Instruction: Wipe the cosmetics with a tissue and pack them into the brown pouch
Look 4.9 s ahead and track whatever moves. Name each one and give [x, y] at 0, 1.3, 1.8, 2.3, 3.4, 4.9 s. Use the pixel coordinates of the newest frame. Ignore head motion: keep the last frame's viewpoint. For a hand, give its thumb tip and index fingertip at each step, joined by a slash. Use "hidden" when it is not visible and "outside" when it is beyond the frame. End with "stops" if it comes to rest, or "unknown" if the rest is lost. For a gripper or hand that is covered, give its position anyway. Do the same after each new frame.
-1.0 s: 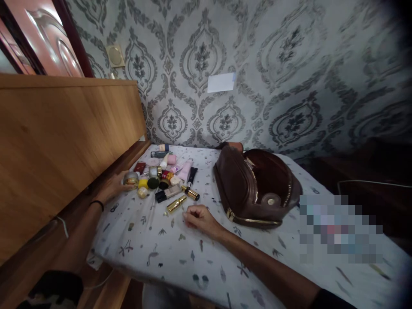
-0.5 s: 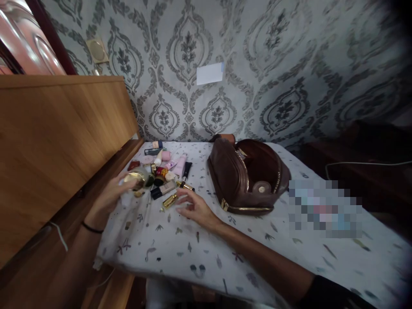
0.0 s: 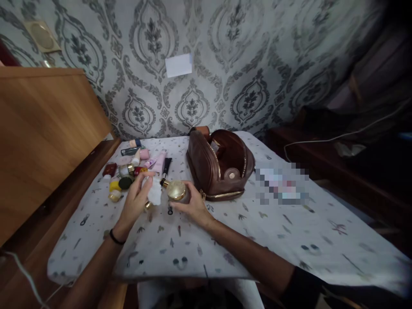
large frosted jar with gold lid: [178, 192] [182, 191] [174, 203] [177, 194] [176, 196] [169, 200]
white tissue: [153, 191] [171, 204] [169, 198] hidden [163, 197] [160, 200]
left hand: [155, 179]/[158, 177] [180, 199]/[172, 205] [172, 191]/[173, 187] unknown
right hand: [169, 205]/[176, 186] [176, 201]/[180, 184] [171, 218]/[167, 198] [167, 207]/[174, 186] [180, 193]/[176, 185] [174, 200]/[172, 196]

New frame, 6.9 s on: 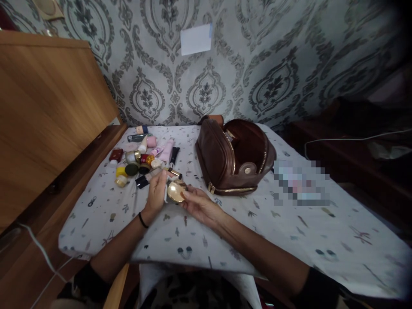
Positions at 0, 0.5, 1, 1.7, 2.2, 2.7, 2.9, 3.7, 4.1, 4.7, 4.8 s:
large frosted jar with gold lid: [176, 192] [180, 198] [175, 195] [174, 196] [175, 195] [175, 197] [175, 197] [173, 201] [206, 167] [235, 137] [229, 141]
white tissue: [166, 191] [170, 198] [166, 189] [165, 189] [167, 191] [166, 193] [169, 194] [166, 196] [176, 197] [173, 190] [175, 189]
left hand: [165, 169]/[173, 179] [173, 175]/[186, 184] [164, 169]/[176, 182] [166, 169]/[173, 182] [165, 170]/[173, 181] [165, 171]/[175, 183] [172, 173]/[175, 184] [174, 172]/[177, 182] [181, 180]/[181, 183] [179, 178]/[175, 179] [180, 178]/[177, 179]
right hand: [183, 191]/[178, 187] [184, 188]/[179, 183] [180, 197]/[176, 191] [183, 198]/[176, 189] [179, 199]/[175, 188] [181, 192]/[176, 193] [182, 191]/[175, 193] [178, 210]/[167, 196] [205, 185]/[215, 152] [237, 142]/[235, 134] [234, 148]/[229, 141]

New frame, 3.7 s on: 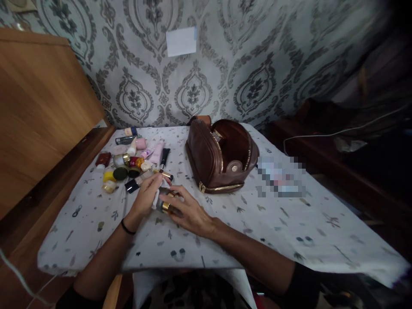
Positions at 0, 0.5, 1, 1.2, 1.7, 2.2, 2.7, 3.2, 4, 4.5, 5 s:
large frosted jar with gold lid: [164, 203] [226, 159] [239, 133] [231, 137] [231, 139] [231, 140] [230, 141] [233, 141] [224, 142] [223, 146] [218, 145]
white tissue: [156, 199] [167, 199] [164, 192] [165, 191] [171, 194] [168, 195] [210, 157] [207, 159] stops
left hand: [163, 174]/[167, 183] [171, 182]/[172, 185] [169, 180]/[166, 181] [170, 179]/[167, 181] [176, 182]/[174, 186] [173, 182]/[172, 185] [207, 152]/[217, 145] [204, 154]/[212, 147] stops
right hand: [170, 212]/[158, 199] [194, 186]/[202, 153] [223, 141]/[221, 134] [221, 147]/[216, 140] [217, 153]/[209, 147] [218, 152]/[208, 148] [212, 137]/[216, 142] [214, 139]/[219, 144] [211, 153]/[207, 144] [215, 154]/[208, 147] [209, 153]/[205, 147]

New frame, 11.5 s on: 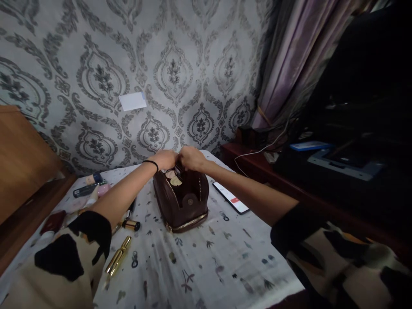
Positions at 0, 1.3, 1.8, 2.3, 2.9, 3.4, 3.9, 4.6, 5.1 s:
small frosted jar with gold lid: [77, 218] [77, 218] [77, 218] [77, 218] [74, 218] [66, 217] [56, 215] [145, 223] [145, 220]
white tissue: hidden hidden hidden hidden hidden hidden [36, 239] [133, 237] [125, 238]
right hand: [182, 162]/[180, 161] [116, 247]/[122, 252] [121, 255]/[121, 263] [121, 252]/[122, 261] [118, 254]/[119, 263] [120, 257]/[121, 263] [118, 252]/[121, 258] [155, 208]/[141, 215] [151, 211]/[141, 211]

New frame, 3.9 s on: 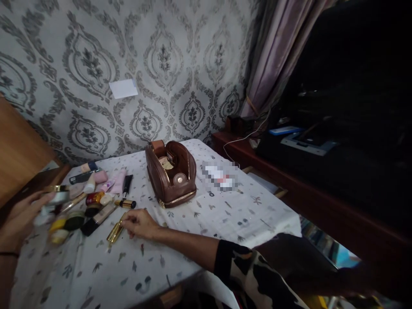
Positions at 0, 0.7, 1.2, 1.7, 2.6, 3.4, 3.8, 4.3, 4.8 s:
small frosted jar with gold lid: [59, 196] [141, 200] [141, 198] [137, 208] [132, 209] [139, 205] [136, 208] [130, 208] [132, 210]
white tissue: [44, 215] [131, 210] [125, 211] [130, 214] [122, 214] [130, 212] [125, 209] [117, 211] [117, 210]
left hand: [58, 189]/[57, 192] [140, 204]/[138, 190] [124, 200]/[127, 194] [131, 206]/[136, 195] [122, 201]/[127, 194] [133, 207]/[132, 191] [131, 207]/[129, 192] [119, 206]/[122, 197] [125, 208]/[125, 196]
right hand: [119, 223]/[122, 227] [151, 188]/[138, 193] [147, 190]/[138, 190] [139, 193]/[133, 199] [131, 210]/[127, 195] [144, 192]/[134, 197] [142, 195]/[126, 209] [133, 198]/[125, 210] [140, 195]/[121, 220]

